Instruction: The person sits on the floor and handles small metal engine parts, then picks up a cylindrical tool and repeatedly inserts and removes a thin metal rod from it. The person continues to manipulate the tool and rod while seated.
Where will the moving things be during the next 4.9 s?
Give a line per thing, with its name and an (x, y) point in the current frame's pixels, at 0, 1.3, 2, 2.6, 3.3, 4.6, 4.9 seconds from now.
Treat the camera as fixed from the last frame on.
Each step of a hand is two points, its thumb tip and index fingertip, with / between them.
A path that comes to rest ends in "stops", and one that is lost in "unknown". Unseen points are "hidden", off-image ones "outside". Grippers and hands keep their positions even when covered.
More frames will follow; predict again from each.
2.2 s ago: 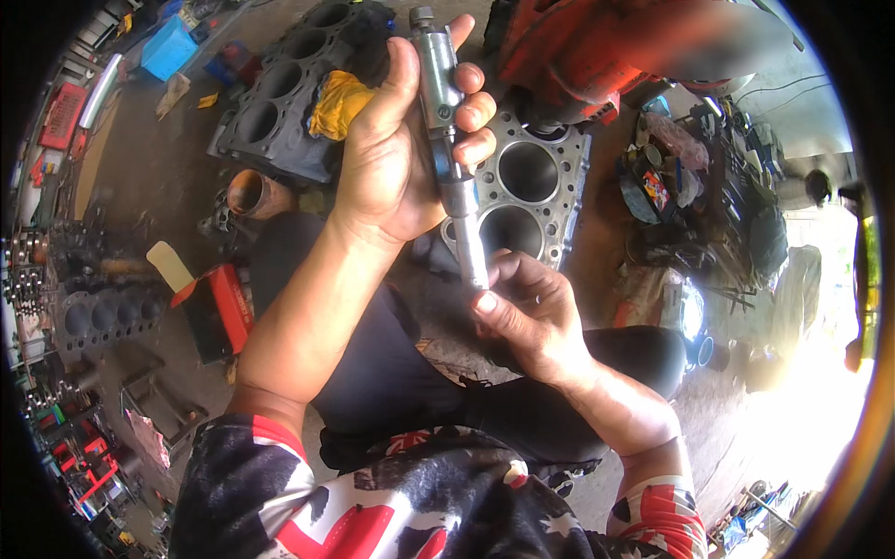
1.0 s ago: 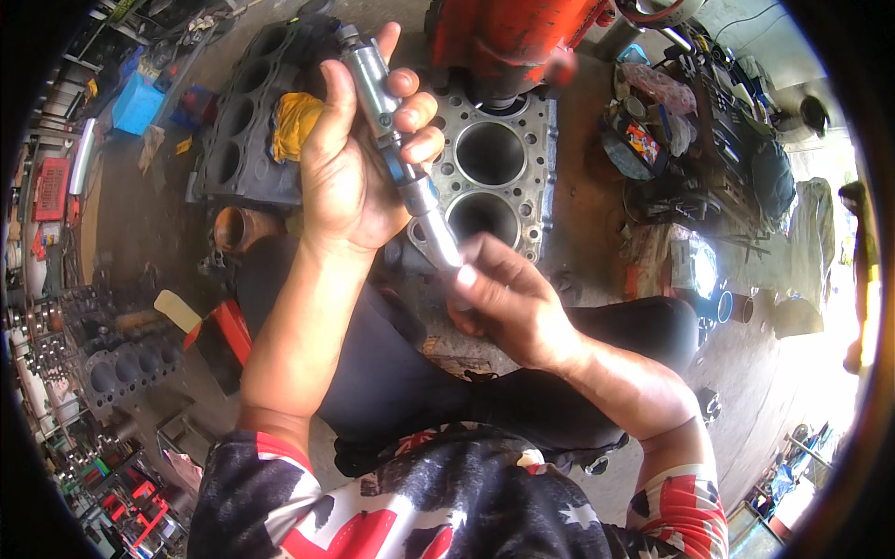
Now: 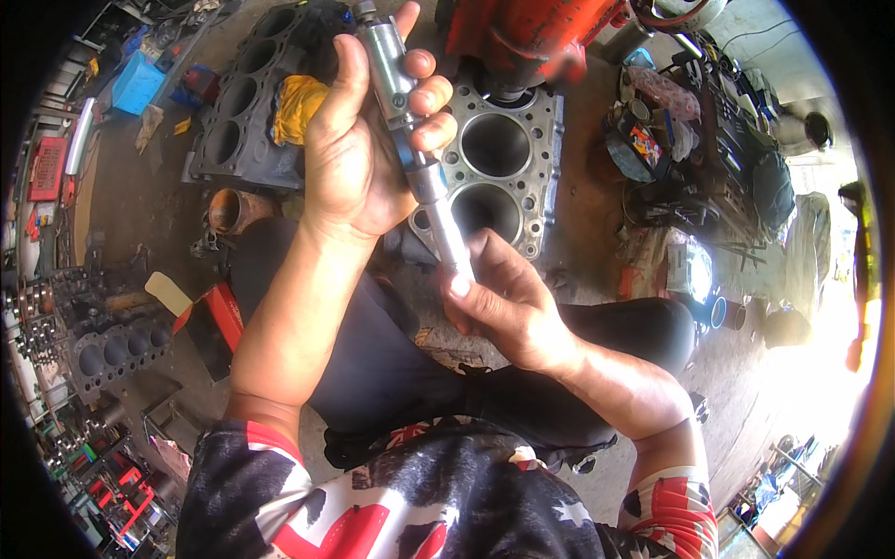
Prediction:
cylindrical metal micrometer tool: (411, 147) (419, 154) (419, 161) (476, 141) (480, 130) (471, 164) (468, 164)
thin metal rod (hex key): hidden hidden hidden (521, 185) (511, 200) (527, 145) (526, 147)
left hand: (327, 41)/(428, 9) (333, 38)/(435, 12) (334, 40)/(442, 11) (455, 97)/(477, 52) (497, 145)/(483, 65) (459, 127)/(436, 88) (459, 128)/(439, 88)
right hand: (463, 265)/(440, 278) (447, 286)/(453, 279) (452, 284)/(446, 285) (549, 199)/(513, 200) (527, 210)/(501, 215) (485, 202)/(492, 190) (482, 204)/(492, 189)

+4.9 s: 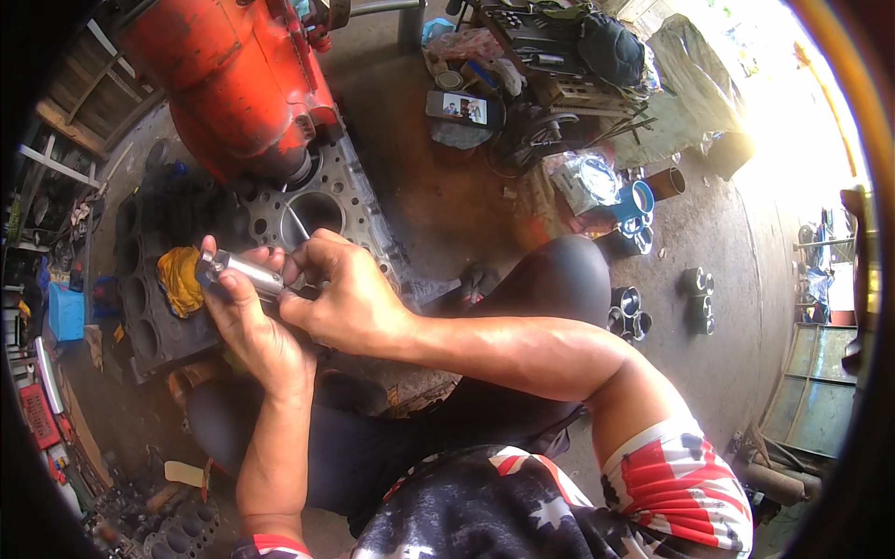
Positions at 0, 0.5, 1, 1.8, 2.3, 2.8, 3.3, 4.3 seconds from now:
left hand: (219, 275)/(213, 238) (218, 274)/(215, 239) (220, 276)/(215, 239) (214, 277)/(212, 241) (218, 276)/(214, 242) (219, 275)/(218, 241) (223, 272)/(222, 239) (229, 258)/(224, 229)

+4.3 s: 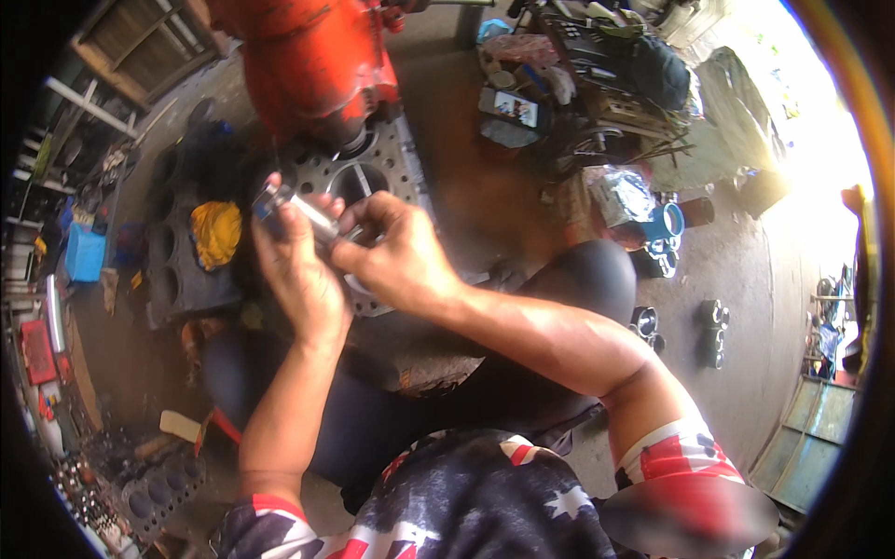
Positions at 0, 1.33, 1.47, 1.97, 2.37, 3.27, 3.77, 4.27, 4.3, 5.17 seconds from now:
left hand: (283, 206)/(279, 180) (267, 218)/(269, 189) (268, 220)/(268, 190) (274, 221)/(274, 190) (272, 221)/(274, 191) (272, 219)/(273, 190) (276, 215)/(276, 185) (276, 216)/(276, 187) (276, 216)/(275, 187) (262, 215)/(275, 178)

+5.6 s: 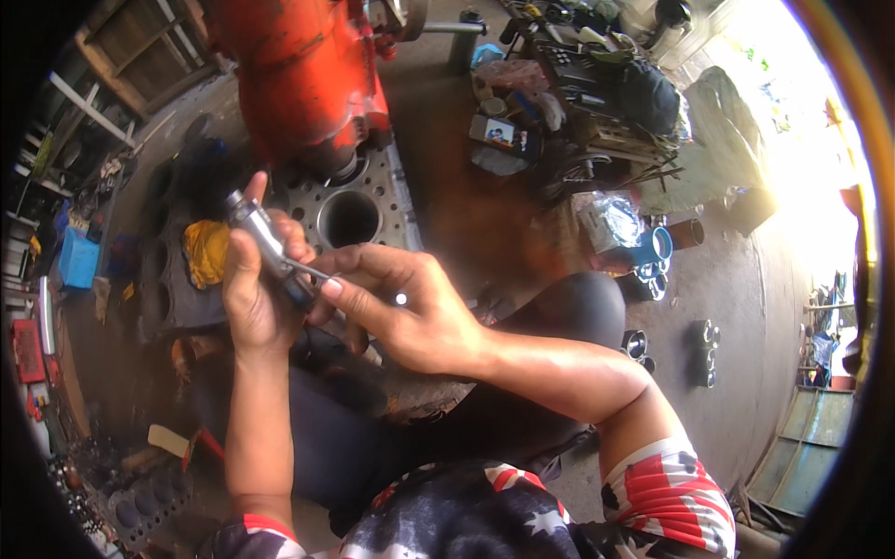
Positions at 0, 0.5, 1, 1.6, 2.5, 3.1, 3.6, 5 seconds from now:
cylindrical metal micrometer tool: (282, 266) (282, 282) (233, 339) (235, 289) (235, 284) (235, 279) (238, 282) (298, 269)
thin metal rod (hex key): (319, 275) (324, 289) (313, 344) (331, 297) hidden hidden hidden (350, 221)
left hand: (219, 234)/(261, 178) (230, 251)/(268, 178) (267, 404)/(206, 240) (141, 251)/(188, 176) (144, 240)/(188, 171) (146, 238)/(190, 178) (149, 238)/(195, 173) (228, 267)/(240, 206)
right hand: (335, 283)/(318, 272) (337, 301)/(328, 296) (334, 353)/(313, 344) (318, 356)/(323, 331) (317, 360)/(331, 369) (325, 356)/(332, 368) (324, 364)/(331, 374) (323, 296)/(335, 272)

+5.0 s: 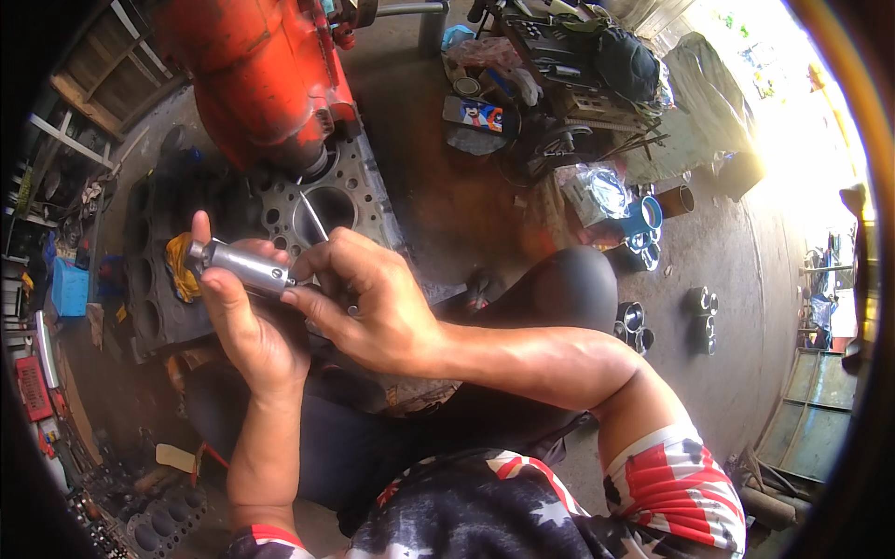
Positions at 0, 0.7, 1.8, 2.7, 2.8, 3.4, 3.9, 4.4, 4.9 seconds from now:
cylindrical metal micrometer tool: (268, 275) (269, 276) (242, 277) (248, 283) (259, 290) (268, 281) (264, 281) (263, 283) (267, 295)
thin metal rod (hex key): (316, 219) (310, 216) (295, 287) (301, 300) (293, 274) (306, 224) (299, 229) (294, 235) (296, 272)
left hand: (197, 282)/(207, 218) (200, 281)/(211, 216) (207, 285)/(203, 197) (204, 293)/(199, 199) (176, 282)/(189, 203) (188, 288)/(212, 214) (178, 292)/(211, 213) (179, 289)/(213, 214) (159, 270)/(197, 200)
right hand: (297, 299)/(306, 273) (299, 300)/(309, 275) (310, 283)/(308, 305) (311, 309)/(304, 291) (308, 295)/(292, 267) (297, 304)/(304, 277) (293, 306)/(300, 281) (293, 306)/(300, 285) (302, 291)/(292, 270)

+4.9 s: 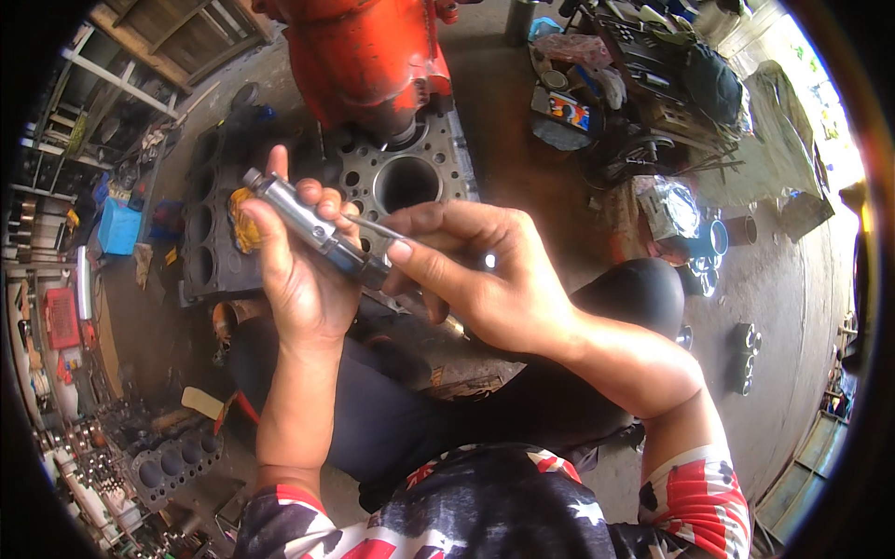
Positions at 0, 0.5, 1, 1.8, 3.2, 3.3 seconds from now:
cylindrical metal micrometer tool: (347, 254) (305, 259) (291, 306) (291, 255) (290, 267) (289, 266)
thin metal rod (hex key): (389, 235) (360, 270) (363, 308) (378, 257) (373, 268) (373, 267)
left hand: (232, 213)/(282, 148) (305, 308)/(272, 170) (295, 381)/(229, 211) (189, 220)/(231, 141) stops
right hand: (396, 255)/(382, 232) (401, 308)/(376, 270) (380, 318)/(355, 312) (360, 343)/(391, 319) (356, 360)/(374, 325) (356, 359)/(379, 331)

